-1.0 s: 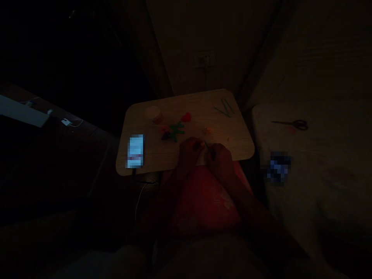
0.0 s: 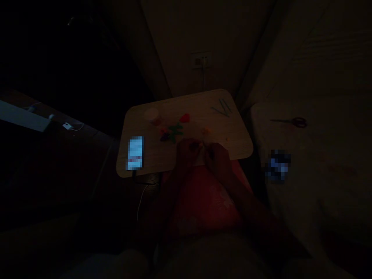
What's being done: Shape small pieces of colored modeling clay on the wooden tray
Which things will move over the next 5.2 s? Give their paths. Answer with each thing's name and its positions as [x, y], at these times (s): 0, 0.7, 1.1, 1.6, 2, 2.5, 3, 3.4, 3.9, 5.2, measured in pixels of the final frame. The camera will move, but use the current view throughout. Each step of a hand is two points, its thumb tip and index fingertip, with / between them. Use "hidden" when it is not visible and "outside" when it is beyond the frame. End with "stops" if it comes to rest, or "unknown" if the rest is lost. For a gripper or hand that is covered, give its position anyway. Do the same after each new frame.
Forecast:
small orange clay piece: [201, 144] [197, 142] [202, 146] [204, 148] [204, 149] [216, 141] [214, 136] [215, 136] [214, 137] hidden
left hand: [201, 146]/[200, 143] [198, 144]/[196, 140] [203, 148]/[201, 146] [207, 153]/[203, 154] [208, 153]/[207, 152] [204, 132]/[203, 123] [209, 131]/[203, 127] [210, 133]/[203, 126] [212, 136]/[206, 127] [202, 132]/[199, 126]
right hand: [207, 151]/[205, 153] [210, 147]/[207, 145] [202, 148]/[201, 150] [202, 153]/[203, 153] [203, 151]/[204, 154] [214, 141]/[215, 139] [213, 137]/[214, 136] [215, 136]/[214, 136] [214, 137]/[214, 137] [232, 138]/[231, 136]

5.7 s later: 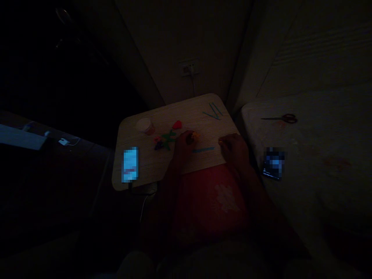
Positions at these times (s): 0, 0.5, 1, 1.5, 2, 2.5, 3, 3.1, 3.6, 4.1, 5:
orange clay figure: [195, 135] [198, 134] [198, 133] [198, 135] [199, 135] [199, 136] [199, 136] [199, 135] [198, 135] [199, 134] [218, 129]
left hand: [198, 141]/[196, 134] [200, 140]/[195, 133] [200, 139]/[196, 133] [201, 141]/[197, 133] [201, 141]/[197, 133] [201, 142]/[197, 134] [202, 143]/[196, 134] [202, 142]/[196, 134] [202, 140]/[196, 134] [201, 139]/[196, 134] [191, 134]/[191, 131]
right hand: [221, 143]/[219, 142] [207, 140]/[207, 141] [205, 140]/[205, 141] [207, 138]/[206, 142] [205, 140]/[205, 137] [203, 140]/[205, 140] [204, 141]/[205, 140] [204, 141]/[205, 140] [204, 140]/[205, 139] [203, 141]/[203, 141] [214, 135]/[216, 134]

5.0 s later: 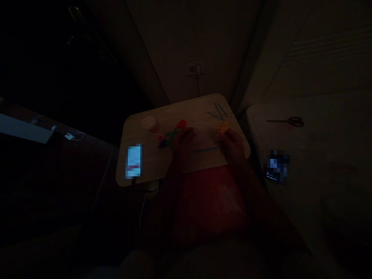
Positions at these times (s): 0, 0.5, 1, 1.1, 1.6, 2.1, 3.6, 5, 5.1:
orange clay figure: [223, 129] [227, 128] [218, 133] [216, 134] [208, 134] [208, 133] [204, 128] stops
red clay lump: [181, 124] [181, 124] [181, 124] [181, 124] [182, 122] [189, 129] [200, 143] hidden hidden
left hand: [195, 133]/[195, 131] [163, 134]/[163, 136] [191, 145]/[193, 144] [197, 145]/[199, 142] [185, 122]/[183, 124] [192, 129]/[190, 128] [203, 143]/[203, 144] [150, 120]/[147, 120] [152, 121]/[148, 122]
right hand: [218, 135]/[220, 134] [226, 132]/[224, 131] unknown

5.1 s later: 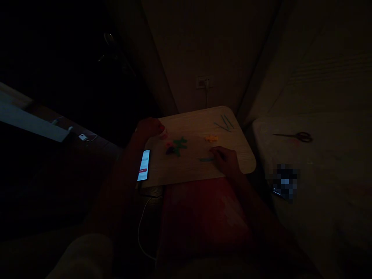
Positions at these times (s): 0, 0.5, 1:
left hand: [163, 128]/[159, 129] [155, 117]/[153, 119] unknown

